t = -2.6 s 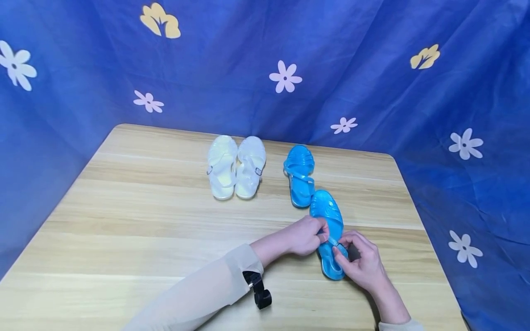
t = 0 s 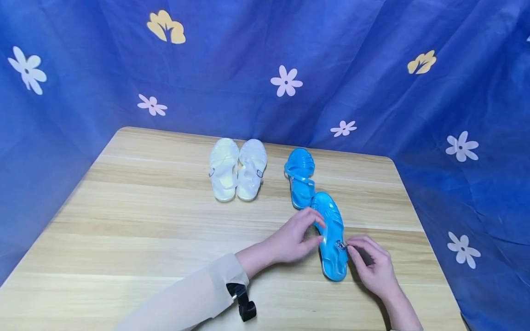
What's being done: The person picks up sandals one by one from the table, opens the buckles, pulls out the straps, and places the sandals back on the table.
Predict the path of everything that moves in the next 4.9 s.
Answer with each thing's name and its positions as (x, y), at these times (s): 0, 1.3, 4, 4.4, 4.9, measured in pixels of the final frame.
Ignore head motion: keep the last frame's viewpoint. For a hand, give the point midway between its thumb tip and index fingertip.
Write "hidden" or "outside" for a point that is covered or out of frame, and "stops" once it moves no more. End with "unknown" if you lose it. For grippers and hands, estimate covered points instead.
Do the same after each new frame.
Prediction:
blue jelly sandal: (331, 235) (334, 228) (334, 186) stops
left hand: (311, 234) (321, 245) (317, 200) (318, 193) (317, 199)
right hand: (335, 248) (336, 247) (333, 199) stops

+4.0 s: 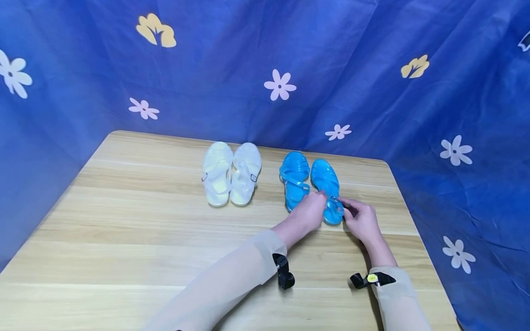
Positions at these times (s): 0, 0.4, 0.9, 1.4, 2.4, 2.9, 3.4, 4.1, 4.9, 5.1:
white jelly sandal: (245, 175) (245, 175) (245, 175) (245, 175) (245, 175) (245, 174) (245, 177) (245, 196) (241, 224) (241, 229)
left hand: (312, 204) (313, 198) (312, 204) (289, 220) (226, 190) (229, 188) (227, 194) (227, 216) (220, 251) (220, 259)
right hand: (328, 204) (327, 200) (326, 205) (320, 215) (256, 200) (234, 189) (233, 193) (233, 218) (229, 254) (229, 261)

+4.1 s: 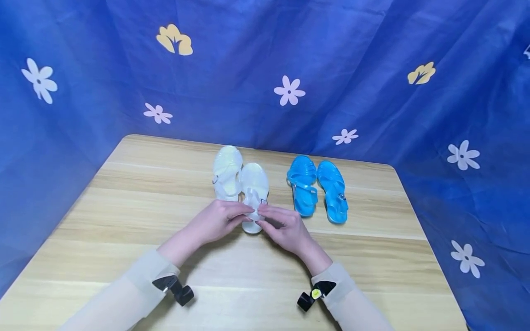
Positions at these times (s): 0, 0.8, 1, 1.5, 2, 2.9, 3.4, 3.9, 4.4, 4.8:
white jelly sandal: (254, 198) (251, 224) (251, 229) stops
left hand: (237, 217) (230, 251) (231, 259) (247, 247) (246, 246) (247, 241) stops
right hand: (243, 219) (240, 254) (240, 261) (257, 238) (250, 243) stops

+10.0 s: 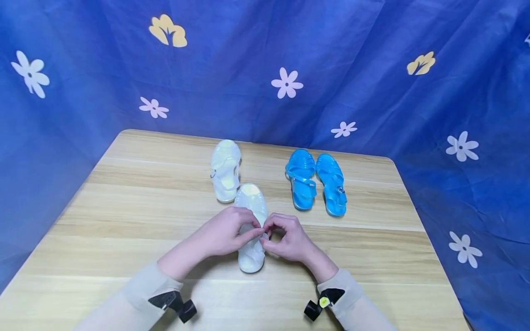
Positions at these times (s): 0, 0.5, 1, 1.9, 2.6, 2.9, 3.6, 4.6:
white jelly sandal: (251, 226) (251, 226) (252, 227) (252, 227) (253, 226) (253, 222) (260, 212) (261, 183)
left hand: (247, 233) (242, 234) (235, 232) (228, 225) (231, 242) (231, 238) (237, 225) (236, 195)
right hand: (247, 237) (249, 238) (251, 238) (252, 240) (248, 246) (248, 242) (253, 231) (255, 194)

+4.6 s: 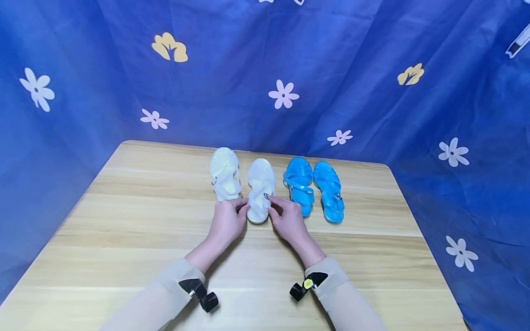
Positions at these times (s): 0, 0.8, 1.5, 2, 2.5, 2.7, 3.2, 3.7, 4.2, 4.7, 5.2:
white jelly sandal: (226, 177) (226, 177) (226, 177) (226, 177) (225, 177) (225, 178) (225, 189) (225, 201) (226, 212) (226, 215) (226, 216)
left hand: (235, 203) (237, 195) (232, 203) (208, 194) (207, 189) (205, 189) (201, 200) (199, 216) (200, 230) (199, 235) (199, 238)
right hand: (254, 202) (255, 193) (255, 199) (236, 194) (221, 188) (219, 189) (218, 204) (216, 222) (219, 233) (219, 239) (220, 242)

